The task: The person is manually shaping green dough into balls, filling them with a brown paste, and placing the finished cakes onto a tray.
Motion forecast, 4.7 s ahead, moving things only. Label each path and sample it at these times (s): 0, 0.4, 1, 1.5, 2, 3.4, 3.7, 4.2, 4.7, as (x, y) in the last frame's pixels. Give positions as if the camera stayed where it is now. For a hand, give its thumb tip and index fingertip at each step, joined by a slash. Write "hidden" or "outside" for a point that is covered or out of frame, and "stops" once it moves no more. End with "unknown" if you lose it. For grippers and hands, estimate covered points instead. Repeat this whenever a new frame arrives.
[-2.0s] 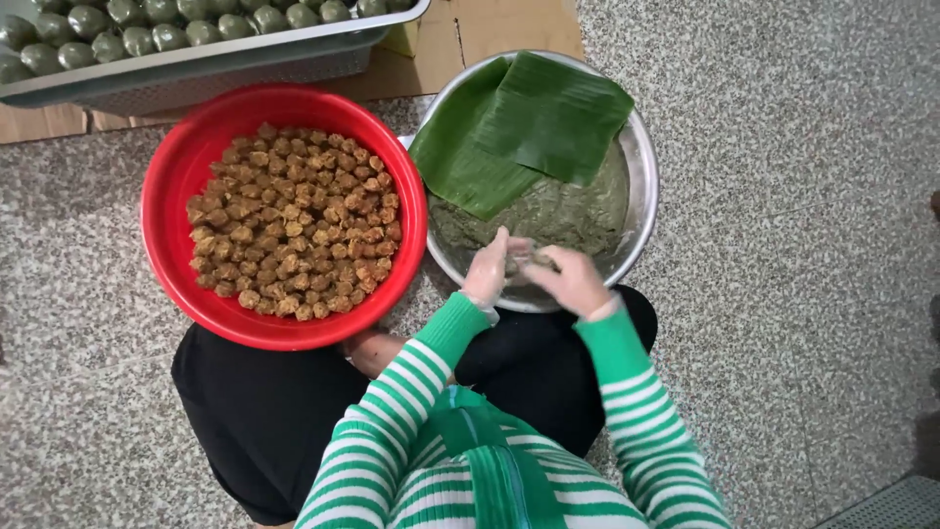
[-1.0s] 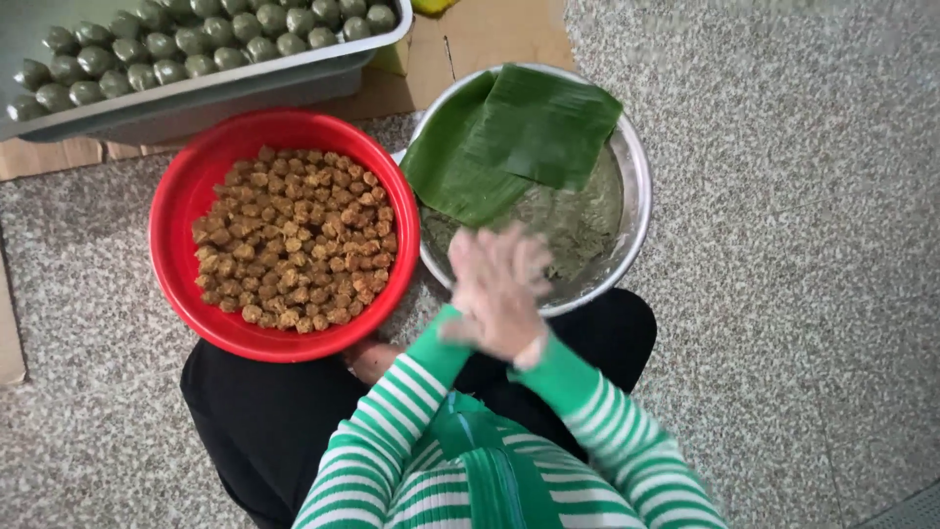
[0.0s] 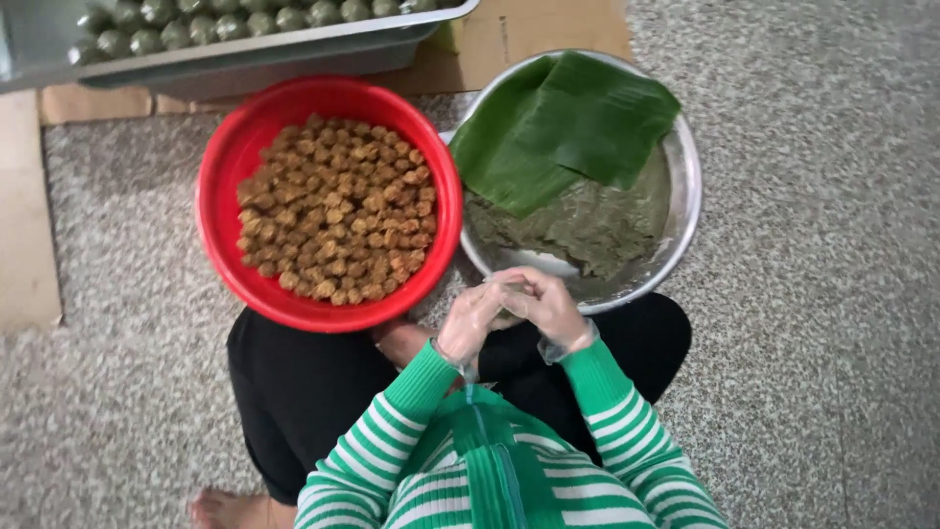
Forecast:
green dough ball: (507, 306) (469, 291) (258, 256) (297, 247) (446, 255) (499, 306) (501, 305) (514, 306) hidden
left hand: (509, 279)/(520, 295) (438, 281)/(477, 273) (265, 247)/(238, 228) (291, 240)/(290, 226) (445, 269)/(446, 245) (489, 299)/(502, 274) (503, 307)/(508, 289) (510, 327)/(510, 285) (514, 323)/(513, 298)
right hand: (495, 299)/(495, 270) (453, 303)/(449, 265) (363, 245)/(345, 233) (357, 248)/(354, 240) (441, 275)/(441, 267) (479, 334)/(499, 280) (498, 325)/(510, 296) (503, 317)/(509, 289) (511, 304)/(516, 303)

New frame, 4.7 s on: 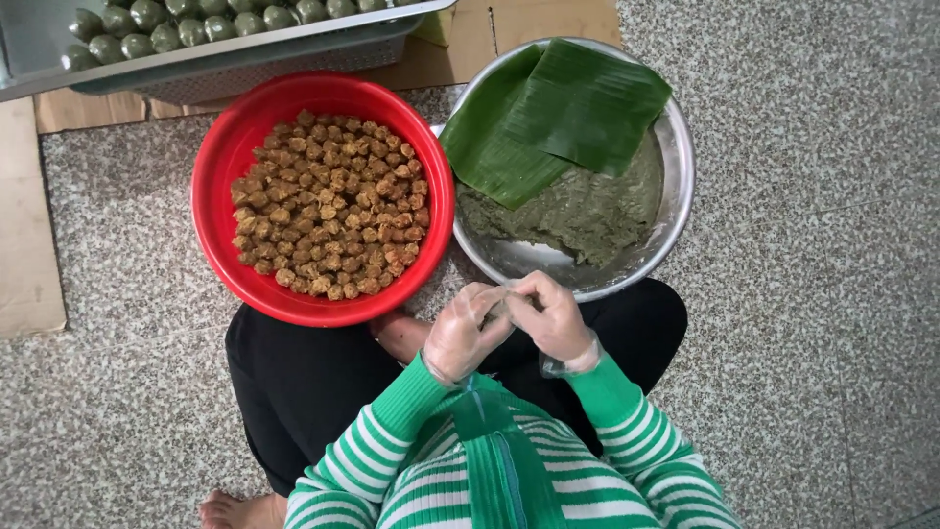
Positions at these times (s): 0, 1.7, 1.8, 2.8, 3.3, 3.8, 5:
green dough ball: hidden hidden hidden hidden (515, 286) (484, 273) (498, 259)
left hand: (513, 318)/(510, 292) (446, 253)/(506, 219) (531, 228)/(501, 202) (464, 231)/(505, 216) (496, 271)/(523, 269) (454, 242)/(501, 227) (500, 272)/(496, 234)
right hand: (509, 298)/(513, 298) (434, 359)/(448, 243) (454, 301)/(479, 206) (447, 319)/(462, 220) (489, 305)/(504, 260) (522, 339)/(544, 244) (518, 283)/(516, 280)

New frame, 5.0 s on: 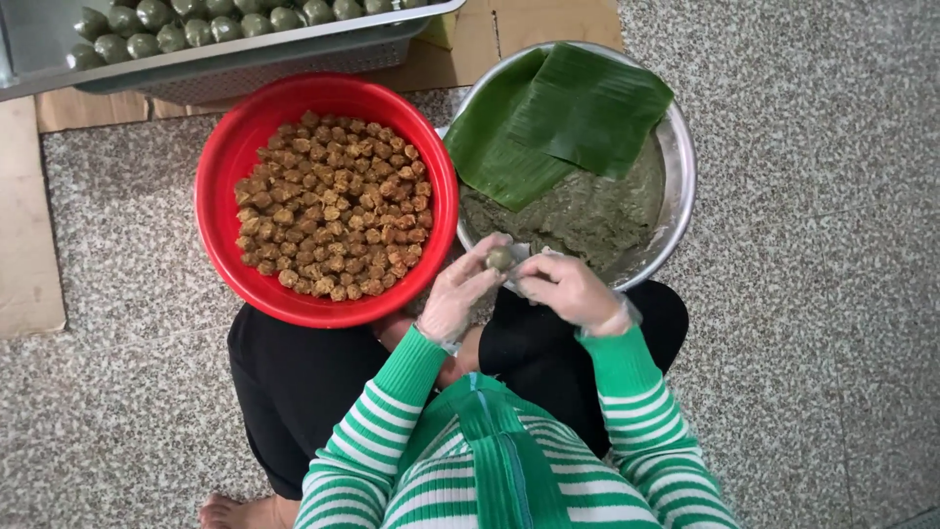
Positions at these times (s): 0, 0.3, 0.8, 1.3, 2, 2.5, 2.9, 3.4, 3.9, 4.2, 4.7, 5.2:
green dough ball: (499, 260) (504, 273) (500, 281) (416, 260) (251, 219) (22, 48) (54, 59) hidden hidden hidden hidden hidden
left hand: (501, 274)/(498, 235) (511, 284)/(508, 253) (493, 268)/(502, 264) (440, 253)/(482, 235) (258, 186)/(275, 188) (34, 53)/outside (54, 61)/(29, 48) (136, 97)/(78, 42) (471, 237)/(479, 206) (497, 256)/(503, 234) (501, 260)/(504, 239) (554, 237)/(544, 226)
right hand: (520, 285)/(517, 281) (510, 283)/(525, 281) (513, 279)/(505, 260) (436, 363)/(446, 279) (507, 277)/(536, 221) (516, 276)/(543, 238) (514, 283)/(537, 247) (554, 268)/(548, 226) (548, 243)/(558, 226) (522, 253)/(516, 210) (515, 243)/(521, 237) (527, 263)/(535, 241)

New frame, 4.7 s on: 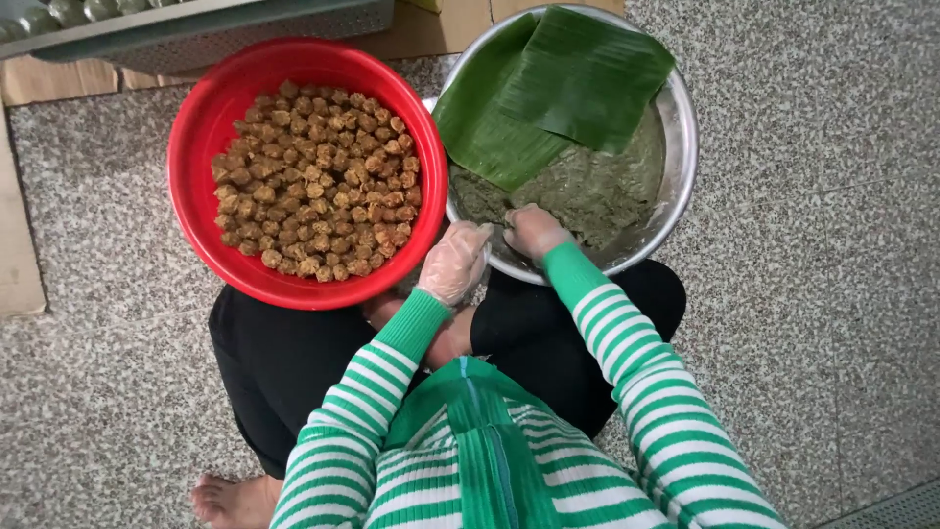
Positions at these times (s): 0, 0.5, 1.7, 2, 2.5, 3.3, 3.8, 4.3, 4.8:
green dough ball: (508, 222) hidden hidden (502, 259) (485, 261) (372, 283) (286, 297) (394, 273) (445, 283)
brown filling ball: hidden hidden hidden hidden hidden hidden (344, 218) (386, 244) (447, 281)
left hand: (488, 249)/(491, 228) (543, 227)/(533, 215) (464, 196)/(522, 184) (506, 236)/(514, 247) (489, 250)/(493, 239) (361, 281)/(369, 259) (285, 295)/(279, 276) (400, 292)/(387, 257) (443, 292)/(436, 255)
right hand: (504, 231)/(511, 224) (514, 253)/(523, 231) (469, 277)/(509, 200) (577, 166)/(535, 177) (552, 179)/(550, 180) (395, 261)/(389, 225) (361, 235)/(351, 234) (390, 279)/(389, 266) (439, 300)/(440, 269)

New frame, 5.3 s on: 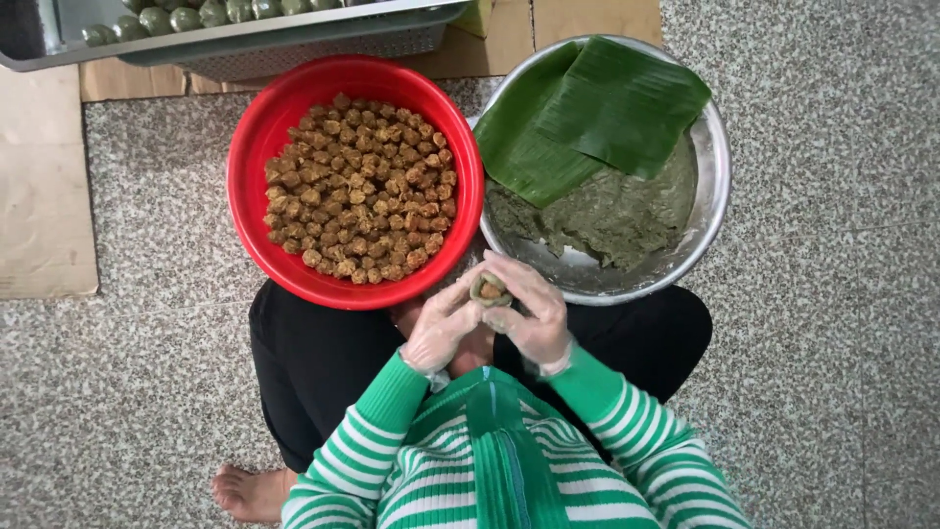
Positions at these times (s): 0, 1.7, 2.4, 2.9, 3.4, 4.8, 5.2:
green dough ball: (491, 289) (482, 335) (488, 309) (508, 309) (508, 291) hidden (529, 266)
left hand: (486, 309)/(488, 266) (495, 356)/(483, 277) (499, 322)/(500, 297) (496, 290)/(512, 282) (507, 272)/(530, 276) (517, 266)/(534, 259) (518, 251)/(539, 237)
right hand: (473, 310)/(485, 268) (484, 335)/(487, 317) (493, 323)/(500, 299) (498, 334)/(509, 292) (555, 263)/(560, 245) (512, 267)/(541, 191) (512, 288)/(531, 239)

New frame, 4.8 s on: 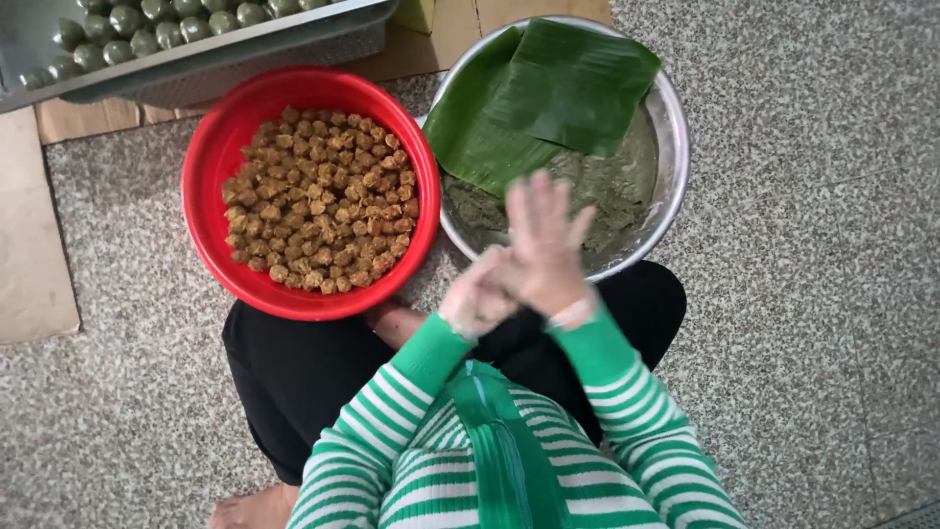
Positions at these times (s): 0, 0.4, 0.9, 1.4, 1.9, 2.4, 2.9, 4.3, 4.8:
green dough ball: hidden (503, 269) (516, 271) (247, 186) (60, 40) (106, 35) hidden hidden hidden
left hand: (494, 268)/(511, 259) (491, 255)/(512, 238) (500, 270)/(513, 247) (229, 162)/(250, 168) (67, 44)/(33, 34) (106, 54)/(99, 34) (372, 183)/(371, 166) (508, 221)/(541, 201) (520, 241)/(540, 228)
right hand: (487, 271)/(507, 192) (487, 293)/(500, 242) (497, 293)/(506, 245) (553, 255)/(547, 241) (544, 262)/(551, 248) (546, 255)/(551, 248) (582, 248)/(557, 223) (523, 232)/(551, 178) (488, 268)/(503, 191)

